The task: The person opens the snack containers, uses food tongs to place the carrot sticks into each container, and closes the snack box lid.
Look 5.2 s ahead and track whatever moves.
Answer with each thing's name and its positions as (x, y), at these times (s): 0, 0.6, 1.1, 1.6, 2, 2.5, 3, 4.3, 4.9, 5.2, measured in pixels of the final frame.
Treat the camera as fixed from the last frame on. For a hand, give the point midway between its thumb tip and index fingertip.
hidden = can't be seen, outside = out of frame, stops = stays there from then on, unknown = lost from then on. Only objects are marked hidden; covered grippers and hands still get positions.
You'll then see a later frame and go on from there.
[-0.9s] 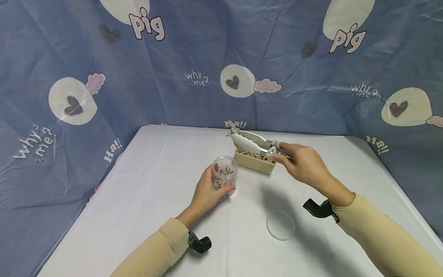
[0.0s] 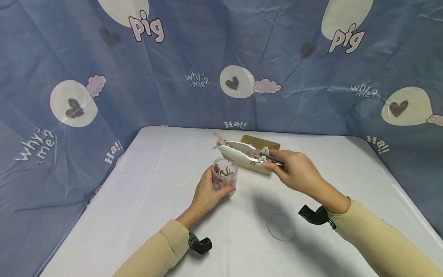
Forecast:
white-tipped metal food tongs: (250, 155) (247, 160) (247, 163) (247, 164) (246, 164) (246, 165) (248, 165) (270, 151) (267, 152) (266, 152)
bunch of brownish carrot sticks: (219, 142) (217, 149) (217, 153) (217, 156) (216, 156) (217, 156) (219, 164) hidden hidden hidden
right hand: (261, 159) (258, 164) (257, 166) (257, 168) (257, 170) (257, 169) (259, 169) (279, 153) (274, 154) (273, 156)

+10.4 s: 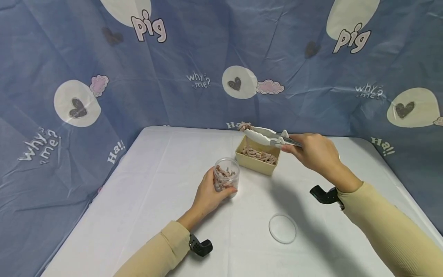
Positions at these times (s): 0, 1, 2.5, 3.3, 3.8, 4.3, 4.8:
white-tipped metal food tongs: (270, 138) (261, 141) (255, 163) (255, 166) (252, 168) stops
bunch of brownish carrot sticks: (245, 128) (231, 131) (224, 158) (224, 170) hidden hidden hidden
right hand: (279, 143) (271, 146) (265, 168) (268, 170) (264, 171) stops

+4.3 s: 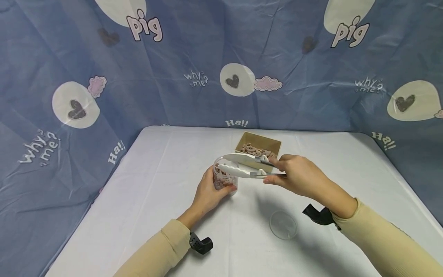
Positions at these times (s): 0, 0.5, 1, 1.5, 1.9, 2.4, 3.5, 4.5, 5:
white-tipped metal food tongs: (250, 165) (250, 166) (250, 166) (251, 163) (261, 156) (267, 147) (265, 149) stops
right hand: (263, 170) (262, 171) (262, 171) (264, 168) (272, 162) (277, 154) (273, 158) stops

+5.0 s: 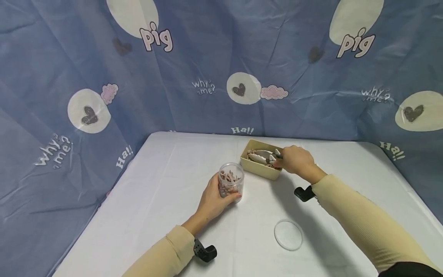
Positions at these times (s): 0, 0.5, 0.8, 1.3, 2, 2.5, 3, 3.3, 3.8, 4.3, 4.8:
white-tipped metal food tongs: (268, 157) (269, 157) (271, 155) (275, 152) (274, 148) (267, 148) (262, 153) (259, 158) (255, 166) (255, 169) (255, 171)
small pinch of brownish carrot sticks: hidden (250, 153) (251, 150) (254, 145) (249, 140) (239, 141) (233, 145) (228, 150) (225, 162) (226, 167) hidden
right hand: (275, 164) (277, 164) (280, 163) (286, 162) (284, 158) (276, 158) (271, 159) (269, 161) (266, 170) stops

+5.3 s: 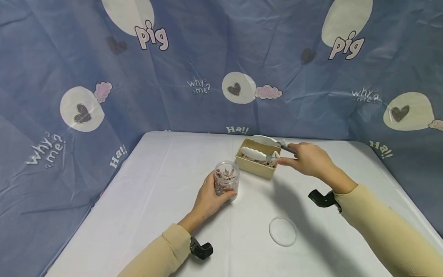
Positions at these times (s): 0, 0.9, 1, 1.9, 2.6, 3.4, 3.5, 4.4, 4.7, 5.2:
small pinch of brownish carrot sticks: hidden hidden hidden hidden hidden (245, 151) (246, 151) (247, 149) (248, 146) (250, 143)
right hand: (279, 160) (275, 163) (274, 163) (271, 162) (270, 163) (269, 164) (269, 164) (274, 162) (277, 161) (280, 159)

